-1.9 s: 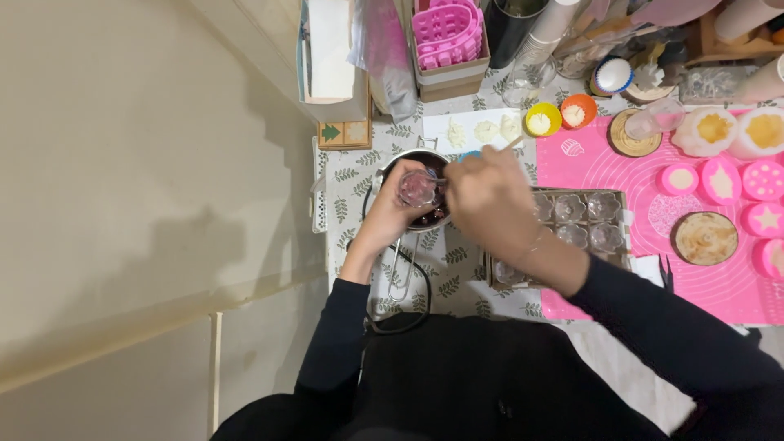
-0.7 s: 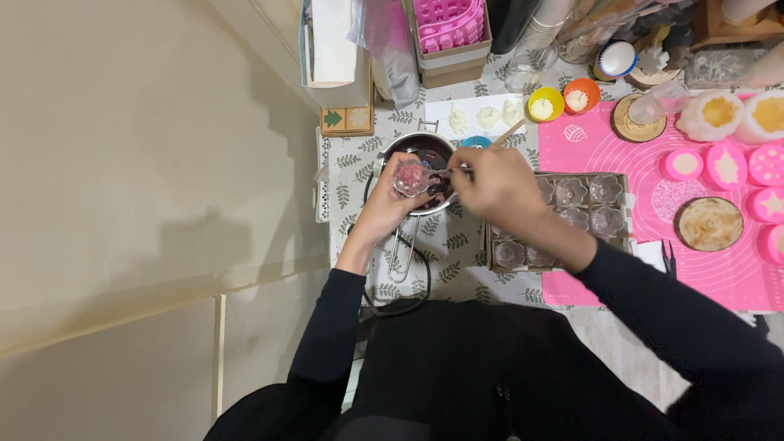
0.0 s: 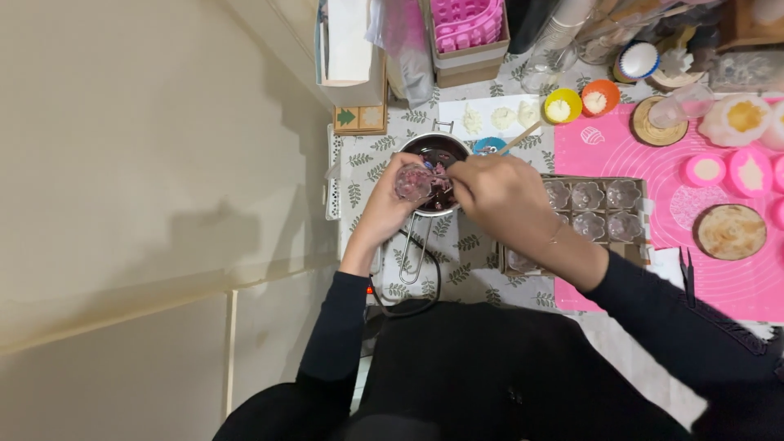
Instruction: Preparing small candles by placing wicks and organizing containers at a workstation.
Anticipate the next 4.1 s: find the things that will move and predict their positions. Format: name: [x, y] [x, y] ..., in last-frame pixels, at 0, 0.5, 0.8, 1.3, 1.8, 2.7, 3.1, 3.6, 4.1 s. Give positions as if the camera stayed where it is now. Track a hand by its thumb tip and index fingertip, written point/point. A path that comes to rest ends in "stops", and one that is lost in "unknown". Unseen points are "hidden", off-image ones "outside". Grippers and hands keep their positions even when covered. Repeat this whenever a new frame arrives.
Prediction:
clear flower-shaped candle cup: [413, 183] [423, 183] [423, 169] [423, 172] [399, 168] [411, 171] [398, 175] [378, 194] [367, 207]
metal spoon: [441, 179] [450, 176] [457, 165] [475, 163] [474, 173] [452, 195] [454, 192] [456, 199] [450, 209]
left hand: [432, 193]/[423, 167] [438, 202]/[437, 174] [436, 190]/[435, 159] [414, 187]/[421, 157] [393, 183]/[393, 149] [412, 185]/[398, 161] [403, 190]/[389, 159] [396, 212]/[377, 178] [384, 226]/[365, 188]
right hand: [455, 182]/[454, 177] [463, 177]/[453, 176] [474, 164]/[462, 169] [493, 169]/[485, 161] [496, 183]/[490, 172] [464, 217]/[461, 192] [464, 212]/[463, 192] [467, 218]/[471, 209] [446, 224]/[460, 223]

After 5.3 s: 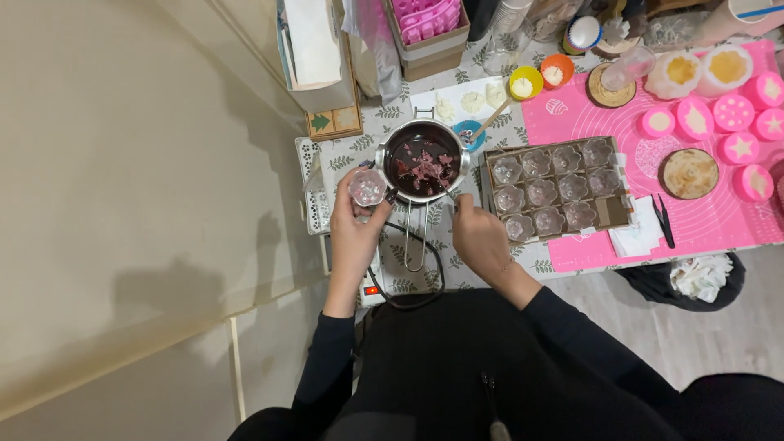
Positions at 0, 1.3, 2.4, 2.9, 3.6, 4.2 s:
metal spoon: [450, 195] [434, 188] [448, 136] [432, 132] [440, 142] [430, 158]
left hand: [389, 203]/[364, 169] [380, 205]/[347, 183] stops
right hand: [456, 212]/[460, 205] [455, 207]/[448, 189] [461, 136]/[462, 130] [443, 128]/[443, 123] [460, 124]/[462, 124] [450, 145]/[452, 144]

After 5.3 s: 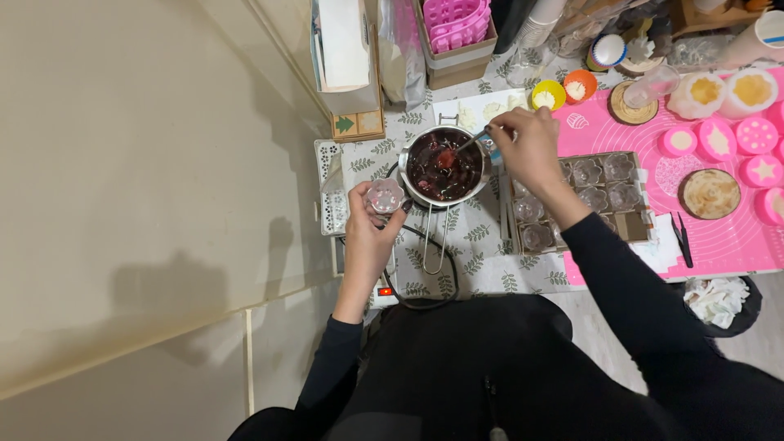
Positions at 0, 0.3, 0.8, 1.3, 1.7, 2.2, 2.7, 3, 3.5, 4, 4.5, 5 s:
clear flower-shaped candle cup: [385, 197] [387, 196] [388, 199] [384, 198] [387, 201] [384, 204] [393, 204] [399, 213] [410, 213] [579, 226] [650, 217] [659, 223]
metal spoon: [469, 143] [472, 144] [471, 140] [466, 130] [455, 128] stops
left hand: [402, 211]/[373, 185] [405, 210]/[376, 183] [406, 212]/[376, 186] [403, 212]/[372, 185] [405, 215]/[377, 189] [404, 217]/[372, 192] [411, 220]/[383, 188] [416, 230]/[389, 200] [427, 231]/[402, 199] [576, 250]/[582, 202] [663, 236]/[639, 199] [636, 236]/[612, 198]
right hand: [493, 129]/[494, 127] [493, 132]/[495, 131] [475, 134]/[478, 131] [478, 114]/[484, 114] [463, 110]/[466, 107] [477, 101]/[480, 97] [458, 229]/[463, 212] [458, 218]/[459, 200] [458, 215]/[462, 196] [552, 276]/[534, 263] [666, 269]/[646, 262] [667, 267]/[653, 261]

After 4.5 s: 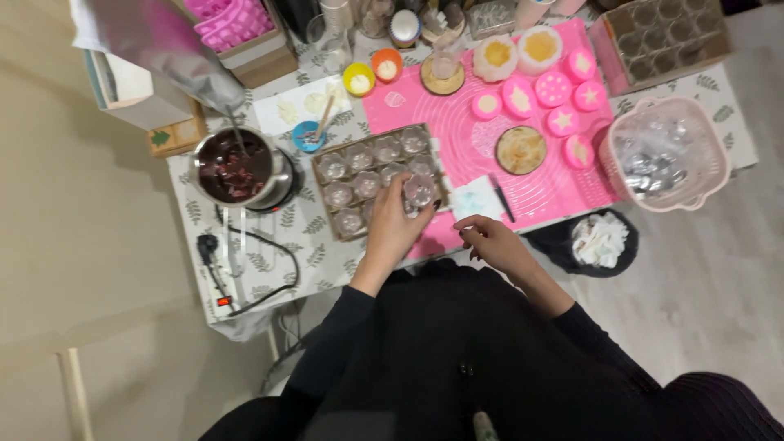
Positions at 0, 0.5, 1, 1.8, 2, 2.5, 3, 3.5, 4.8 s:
clear flower-shaped candle cup: [419, 190] [435, 194] [436, 198] [457, 188] [541, 154] outside [690, 91] outside hidden
full cardboard tray of clear cups: [380, 181] [380, 181] [386, 185] [398, 169] [465, 129] [686, 41] [591, 82] [691, 38] [672, 30]
partly filled cardboard tray of clear cups: hidden hidden hidden hidden [356, 190] [356, 190] [356, 190] [356, 190] [379, 187]
pink basket with bag of metal wick tabs: [668, 153] [668, 153] [668, 153] [668, 153] [668, 153] [668, 153] [683, 173] [656, 182] [672, 161]
left hand: [431, 206]/[409, 175] [420, 210]/[381, 179] [338, 223]/[329, 214] [331, 192]/[337, 184] [394, 143]/[394, 147] [597, 99]/[582, 96] [549, 127]/[547, 133] [651, 59]/[637, 61] [367, 225]/[371, 227]
right hand: [464, 235]/[453, 232] [472, 232]/[467, 228] [453, 195]/[447, 188] [475, 205]/[465, 190] [558, 176]/[550, 157] outside [756, 168]/[754, 150] [721, 187]/[700, 180] [711, 185]/[764, 172]

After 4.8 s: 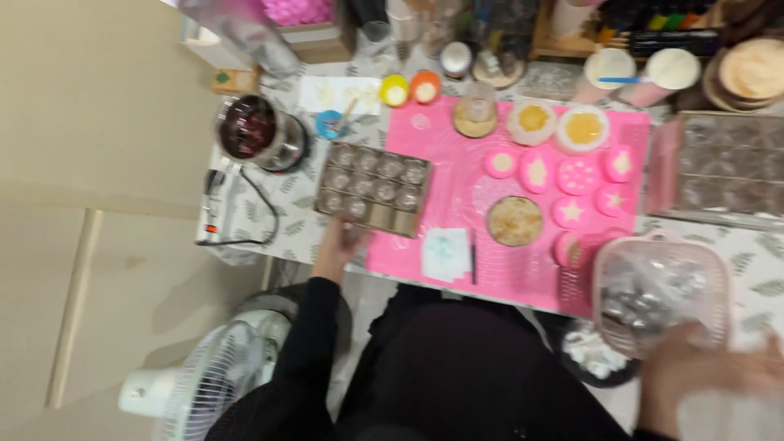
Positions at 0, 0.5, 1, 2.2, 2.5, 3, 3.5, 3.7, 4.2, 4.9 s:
partly filled cardboard tray of clear cups: [372, 189] [368, 186] [327, 240] [683, 339] [729, 308] [684, 239] stops
pink basket with bag of metal wick tabs: [662, 296] [679, 308] [467, 176] [435, 162] [435, 162] [435, 162] [435, 162] [424, 151] [430, 140] [737, 280]
black tweezers: [474, 257] [474, 257] [474, 257] [474, 257] [474, 257] [474, 257] [474, 257] [485, 243] [472, 237] [525, 315]
white tissue with blue stain: [446, 254] [446, 254] [446, 254] [446, 254] [446, 254] [446, 254] [446, 254] [446, 254] [453, 236] [504, 316]
left hand: [344, 217]/[348, 220] [361, 220]/[354, 215] [316, 277]/[327, 274] [611, 357]/[616, 356] [672, 353]/[667, 354] [442, 273]/[432, 272] [410, 223]/[396, 219] [398, 194]/[405, 194] [396, 187]/[404, 185] [663, 284]/[662, 289]
right hand: [688, 341]/[748, 358] [673, 364]/[687, 353] [498, 219]/[503, 214] [714, 417]/[725, 377] outside/[783, 325] outside [493, 273]/[499, 262] [485, 260]/[491, 253] [466, 254]/[482, 240] [519, 332]/[528, 319]

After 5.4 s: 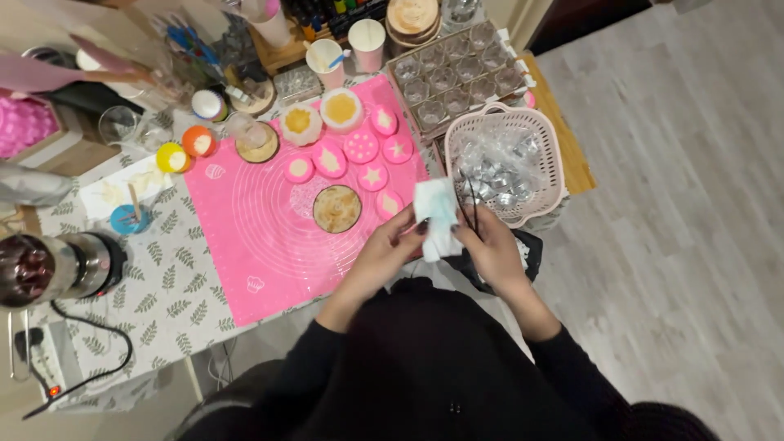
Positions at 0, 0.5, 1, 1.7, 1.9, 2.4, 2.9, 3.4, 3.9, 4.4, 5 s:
black tweezers: [470, 208] [407, 215] [393, 221] [271, 172] hidden hidden hidden hidden hidden hidden hidden
white tissue with blue stain: [437, 217] [393, 184] [380, 187] [257, 143] [137, 178] [108, 187] [122, 146] [319, 225] [588, 407] [535, 322] [456, 256]
left hand: [420, 229]/[427, 203] [348, 200]/[395, 199] [376, 211]/[380, 196] [292, 173]/[294, 157] [164, 208]/[167, 197] [131, 218]/[141, 211] [155, 184]/[168, 170] [324, 245]/[322, 215] [404, 337]/[411, 320] [391, 265]/[387, 251] [398, 240]/[393, 232]
right hand: [457, 228]/[459, 223] [414, 231]/[406, 247] [399, 230]/[398, 226] [326, 185]/[330, 206] [289, 101]/[292, 106] [222, 11]/[226, 9] [206, 90]/[213, 82] [336, 230]/[336, 215] [583, 382]/[569, 376] [525, 315]/[528, 305] [442, 254]/[436, 250]

